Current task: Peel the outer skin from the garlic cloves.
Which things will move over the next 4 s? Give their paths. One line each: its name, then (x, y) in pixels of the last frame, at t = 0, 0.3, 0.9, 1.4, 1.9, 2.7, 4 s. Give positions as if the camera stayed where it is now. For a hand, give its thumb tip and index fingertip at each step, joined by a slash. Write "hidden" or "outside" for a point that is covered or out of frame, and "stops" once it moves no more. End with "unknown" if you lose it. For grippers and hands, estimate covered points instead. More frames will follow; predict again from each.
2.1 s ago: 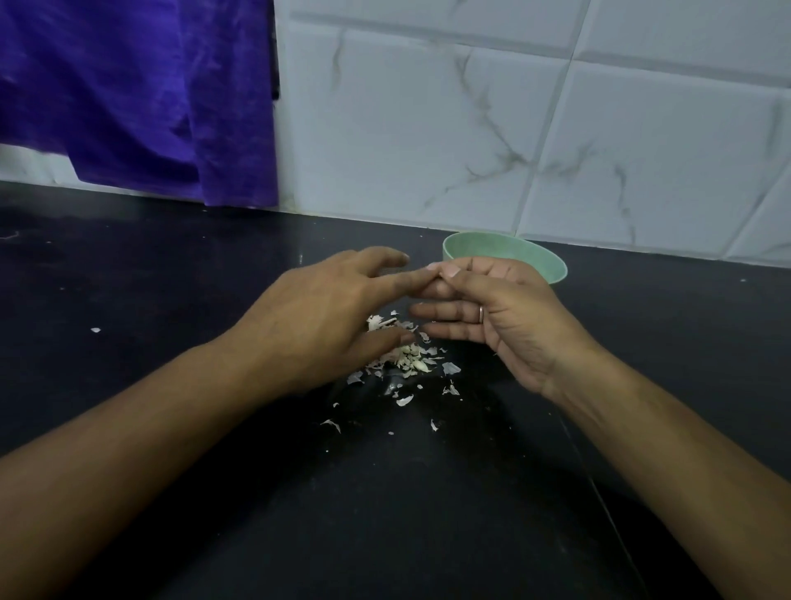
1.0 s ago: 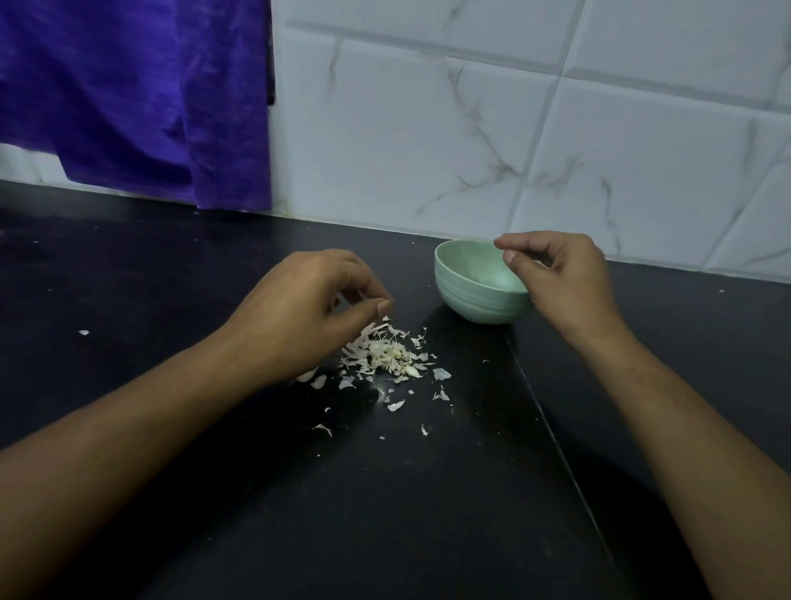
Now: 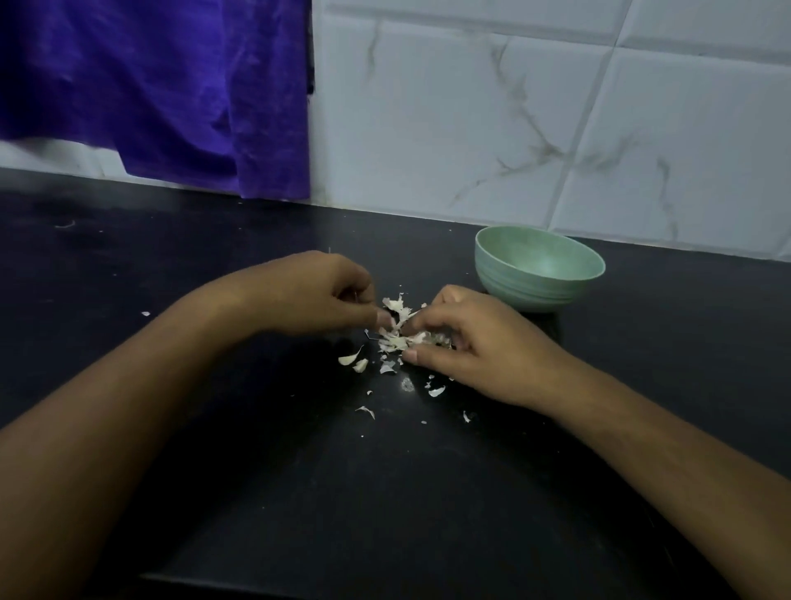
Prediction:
small pale garlic clove: (349, 359) (360, 361) (395, 305) hidden hidden hidden hidden
left hand: (397, 317)/(366, 324) (360, 373)/(349, 354) (391, 302)/(407, 308) (415, 310)/(414, 310) (411, 309)/(408, 310) (411, 355)/(406, 352) (395, 251)/(387, 259)
right hand: (404, 354)/(403, 333) (436, 329)/(428, 328) (452, 323)/(440, 313) (424, 356)/(420, 347) (433, 357)/(424, 329) (445, 361)/(441, 350) (381, 368)/(371, 343)

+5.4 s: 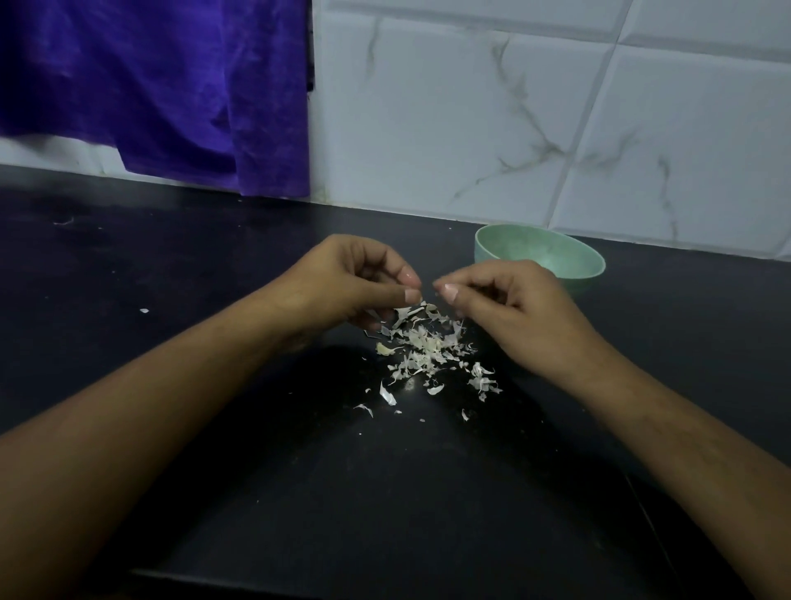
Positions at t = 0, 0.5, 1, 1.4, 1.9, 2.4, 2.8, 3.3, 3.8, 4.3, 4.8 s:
small pale garlic clove: hidden (434, 293) (431, 297) (428, 294) (433, 291) (439, 293) (438, 281) (438, 282) (436, 279) (430, 280) (434, 270)
left hand: (413, 303)/(411, 294) (428, 300)/(425, 282) (417, 300)/(416, 278) (408, 296)/(406, 268) (418, 298)/(425, 291) (432, 291)/(426, 293) (429, 290)/(426, 290) (431, 286)/(431, 285) (431, 288)/(430, 294) (419, 289)/(427, 291) (425, 277)/(427, 285)
right hand: (445, 292)/(437, 294) (433, 305)/(432, 293) (433, 306)/(432, 300) (433, 303)/(428, 300) (435, 296)/(433, 295) (436, 308)/(440, 291) (445, 290)/(439, 277) (444, 292)/(442, 285) (439, 287)/(441, 279) stops

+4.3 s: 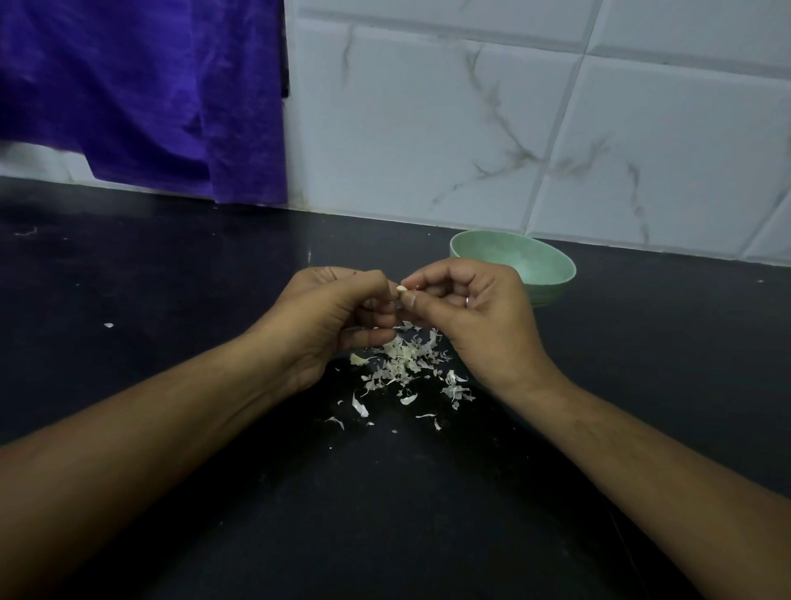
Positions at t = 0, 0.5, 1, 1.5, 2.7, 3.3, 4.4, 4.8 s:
left hand: (392, 299)/(399, 301) (397, 286)/(399, 294) (401, 283)/(400, 293) (406, 298)/(401, 311) (403, 297)/(395, 311) (401, 282)/(400, 305) (396, 298)/(398, 300) (396, 286)/(387, 297)

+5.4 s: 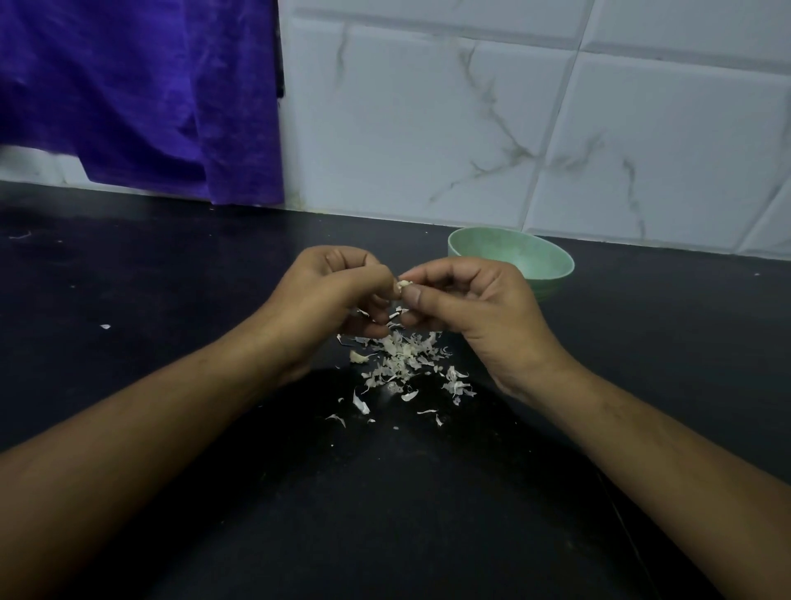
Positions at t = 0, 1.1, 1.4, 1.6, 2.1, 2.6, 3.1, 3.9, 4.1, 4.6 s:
left hand: (395, 293)/(394, 301) (400, 282)/(402, 288) (405, 285)/(401, 291) (401, 286)/(402, 292) (405, 280)/(405, 289) (397, 283)/(403, 282) (403, 282)/(406, 280) (401, 276)/(400, 285) (399, 276)/(400, 283) (402, 271)/(407, 278)

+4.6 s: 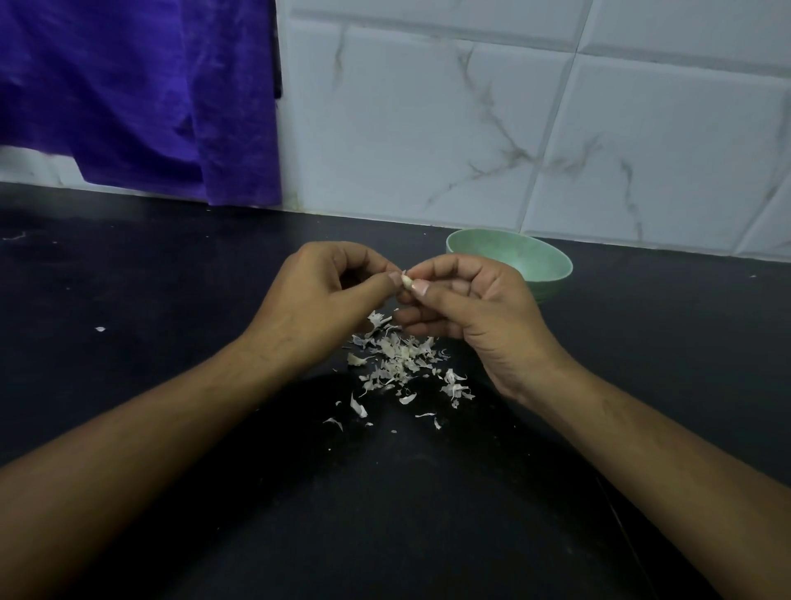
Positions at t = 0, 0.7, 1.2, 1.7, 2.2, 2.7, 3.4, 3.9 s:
small pale garlic clove: (407, 281) (408, 282) (411, 278) (406, 285) (404, 289) (403, 286) (422, 277) (414, 286)
left hand: (400, 273)/(405, 281) (396, 286)/(396, 296) (404, 283)/(403, 291) (400, 287)/(400, 295) (408, 285)/(404, 291) (401, 282)/(405, 288) (379, 280)/(383, 293) (389, 297)/(383, 294)

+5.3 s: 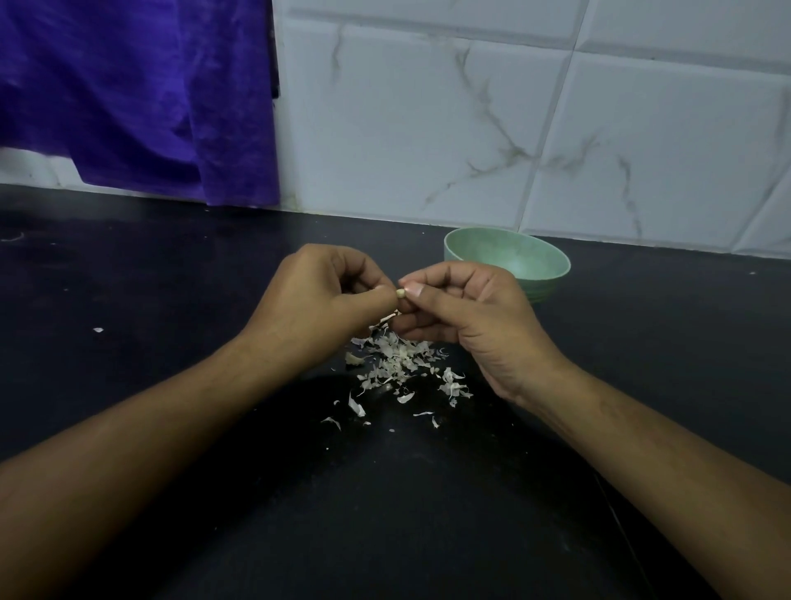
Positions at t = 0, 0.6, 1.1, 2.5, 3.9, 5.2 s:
small pale garlic clove: (400, 293) (404, 277) (425, 263) hidden hidden hidden
small yellowish garlic clove: (353, 358) (353, 358) (353, 358) (353, 358) (408, 299) (398, 291)
left hand: (397, 293)/(387, 303) (392, 289)/(392, 301) (389, 277)/(381, 305) (393, 285)/(378, 292) (407, 296)/(394, 309) (397, 291)/(395, 303)
right hand: (413, 295)/(404, 290) (408, 288)/(398, 280) (429, 271)/(414, 262) (529, 210)/(520, 200) (407, 310)/(409, 294) (405, 297)/(404, 287)

